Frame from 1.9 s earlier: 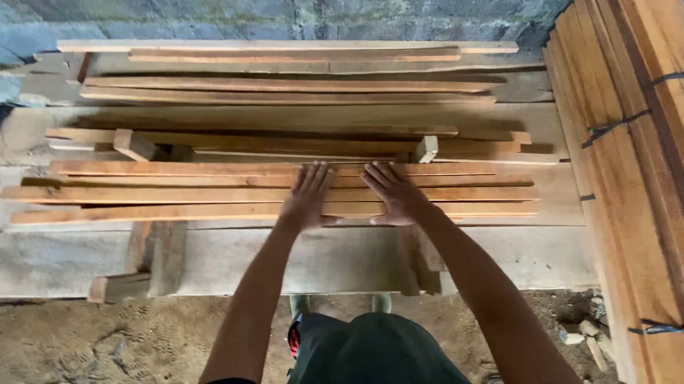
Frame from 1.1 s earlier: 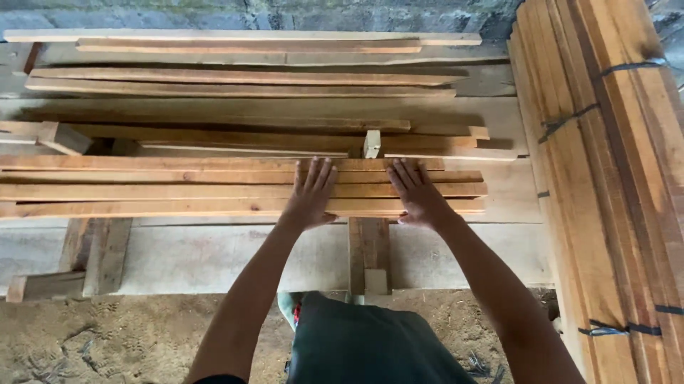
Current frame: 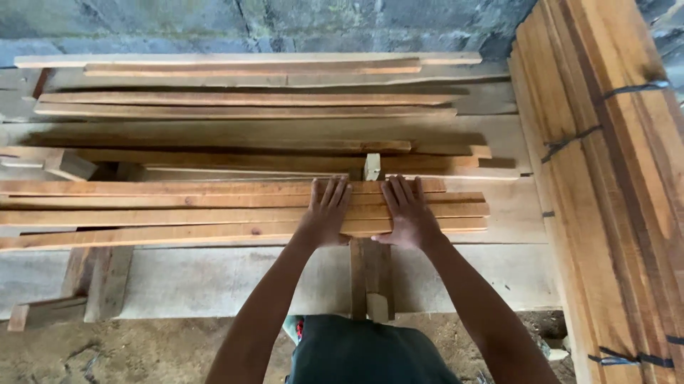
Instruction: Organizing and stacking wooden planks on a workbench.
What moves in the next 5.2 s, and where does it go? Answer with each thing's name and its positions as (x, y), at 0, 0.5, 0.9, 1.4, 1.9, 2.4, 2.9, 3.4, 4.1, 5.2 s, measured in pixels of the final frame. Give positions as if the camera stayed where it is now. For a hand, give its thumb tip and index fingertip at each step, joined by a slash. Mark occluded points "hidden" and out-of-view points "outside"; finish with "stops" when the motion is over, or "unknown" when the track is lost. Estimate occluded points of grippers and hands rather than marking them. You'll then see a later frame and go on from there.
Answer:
long orange wooden plank: (230, 231) (229, 229) (219, 231) (226, 230) (229, 232) (231, 230) (229, 230) (225, 230) (222, 226) (241, 217)
long knotted wooden plank: (230, 215) (228, 213) (217, 215) (224, 214) (226, 216) (229, 216) (225, 214) (220, 215) (217, 212) (238, 203)
yellow-brown wooden plank: (235, 202) (231, 199) (223, 201) (227, 203) (222, 206) (223, 205) (219, 203) (212, 203) (206, 202) (217, 191)
left hand: (345, 240)/(350, 186) (349, 232)/(355, 184) (349, 237)/(355, 188) (250, 242)/(241, 191) (250, 246)/(243, 195) (203, 241)/(190, 194) (189, 241)/(191, 195) (189, 242)/(190, 196) (191, 237)/(181, 185) (123, 232)/(102, 177)
right hand: (378, 241)/(382, 184) (366, 242)/(370, 185) (360, 240)/(365, 189) (365, 242)/(373, 188) (291, 246)/(300, 190) (289, 245)/(300, 191) (295, 241)/(297, 192) (281, 243)/(284, 185) (247, 240)/(244, 185) (182, 230)/(175, 177)

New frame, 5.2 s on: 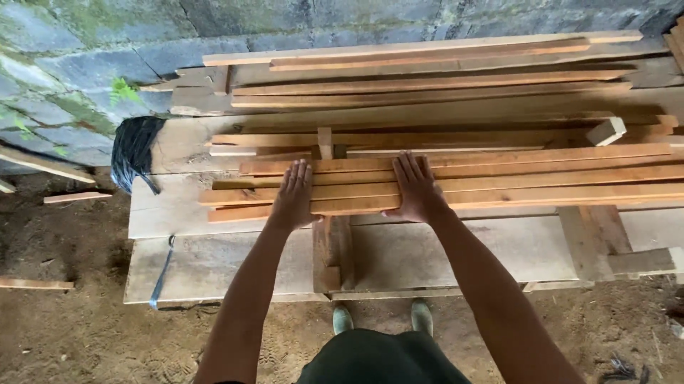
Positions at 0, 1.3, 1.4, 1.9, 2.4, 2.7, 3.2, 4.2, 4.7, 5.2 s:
long orange wooden plank: (470, 198) (463, 205) (465, 204) (463, 207) (450, 204) (439, 200) (433, 198) (429, 199) stops
long knotted wooden plank: (465, 185) (457, 191) (459, 190) (457, 192) (444, 191) (436, 184) (429, 183) (423, 185) stops
yellow-brown wooden plank: (470, 172) (460, 177) (463, 177) (461, 178) (445, 178) (435, 172) (424, 174) stops
shorter reddish wooden plank: (465, 159) (445, 165) (447, 164) (445, 166) (434, 166) (429, 161) (421, 162) stops
left hand: (316, 222)/(309, 166) (315, 224)/(314, 169) (314, 224)/(314, 169) (313, 227)/(312, 171) (310, 223)/(308, 178) (274, 223)/(277, 188) (235, 220)/(196, 208) (237, 227)/(213, 207) stops
right hand: (390, 216)/(394, 162) (387, 220)/(387, 170) (386, 218)/(388, 168) (382, 219)/(384, 172) (381, 219)/(378, 169) (377, 214)/(377, 164) (348, 210)/(347, 176) (336, 205)/(340, 195) (338, 205)/(342, 195) (336, 209)/(336, 199)

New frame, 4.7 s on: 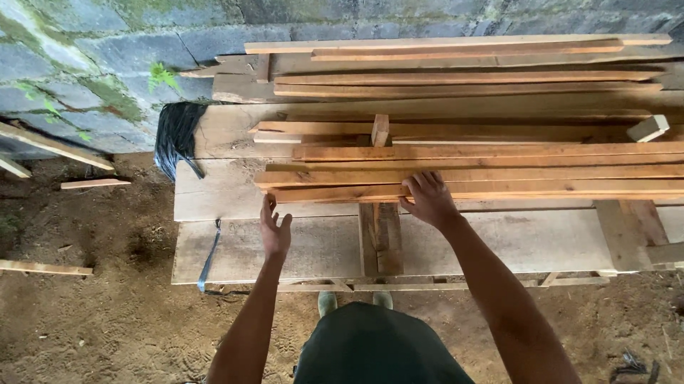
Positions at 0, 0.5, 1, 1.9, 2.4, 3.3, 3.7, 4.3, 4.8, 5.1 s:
left hand: (291, 217)/(267, 195) (295, 217)/(272, 196) (297, 211)/(283, 195) (318, 208)/(306, 202) (320, 205)/(314, 202) (295, 202)/(289, 201) (306, 201)/(291, 198) (302, 201)/(278, 194) (300, 201)/(272, 191) (300, 203)/(280, 194)
right hand: (401, 195)/(407, 186) (401, 199)/(403, 188) (404, 192)/(406, 193) (407, 197)/(410, 191) (409, 199)/(412, 192) (387, 199)/(387, 190) (397, 200)/(398, 191) stops

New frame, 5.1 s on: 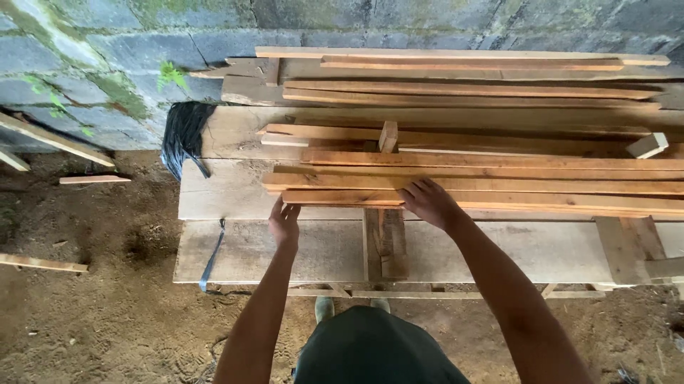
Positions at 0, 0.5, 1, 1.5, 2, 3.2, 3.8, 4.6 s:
left hand: (301, 203)/(282, 193) (297, 201)/(284, 190) (297, 199)/(278, 189) (293, 195)/(276, 189) (289, 193)/(282, 194) (266, 193)/(260, 177) (279, 191)/(278, 175) (282, 191)/(279, 179)
right hand: (402, 202)/(404, 193) (401, 200)/(400, 191) (401, 202)/(398, 195) (409, 206)/(401, 190) (416, 195)/(407, 191) (387, 188)/(387, 175) (406, 189)/(405, 176) (401, 189)/(400, 177)

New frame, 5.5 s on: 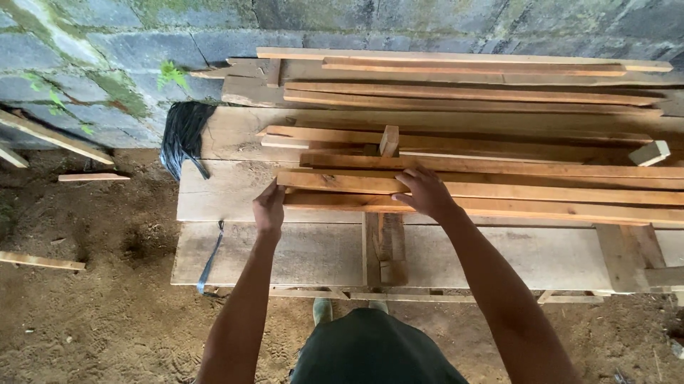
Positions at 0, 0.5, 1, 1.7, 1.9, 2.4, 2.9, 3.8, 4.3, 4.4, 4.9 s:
long knotted wooden plank: (498, 191) (494, 191) (494, 190) (515, 193) (516, 194) (493, 187) (496, 189) stops
left hand: (283, 185)/(280, 177) (286, 184)/(282, 173) (265, 198)/(262, 187) (280, 195)/(284, 189) (283, 198)/(286, 189) (286, 193)/(289, 184) (283, 194)/(286, 184) (277, 189)/(283, 187) (284, 185)/(285, 192) (284, 184)/(285, 187) (268, 182)/(277, 180)
right hand: (396, 197)/(395, 178) (394, 194)/(397, 179) (398, 193)/(399, 176) (426, 199)/(424, 180) (425, 198)/(424, 180) (397, 194)/(396, 177) (395, 196)/(394, 177) (394, 195)/(394, 186) stops

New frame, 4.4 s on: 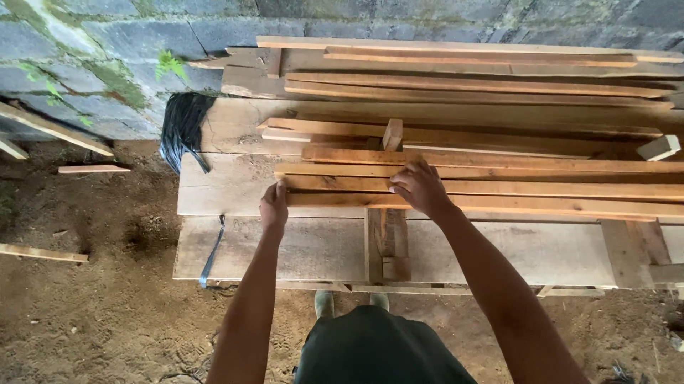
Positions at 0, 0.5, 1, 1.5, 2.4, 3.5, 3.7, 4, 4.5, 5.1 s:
left hand: (282, 181)/(284, 183) (267, 179)/(275, 177) (264, 172)/(274, 166) (268, 176)/(277, 167) (277, 175)/(286, 174) (272, 173)/(280, 166) (275, 174)/(280, 165) (281, 172)/(286, 166) (302, 163)/(303, 170) (303, 163)/(302, 165)
right hand: (393, 191)/(393, 184) (397, 193)/(393, 182) (398, 197)/(396, 174) (398, 191)/(398, 177) (400, 191)/(398, 177) (394, 207)/(391, 185) (395, 207)/(391, 186) (396, 205)/(398, 186) (406, 174)/(407, 155) (419, 172)/(417, 156)

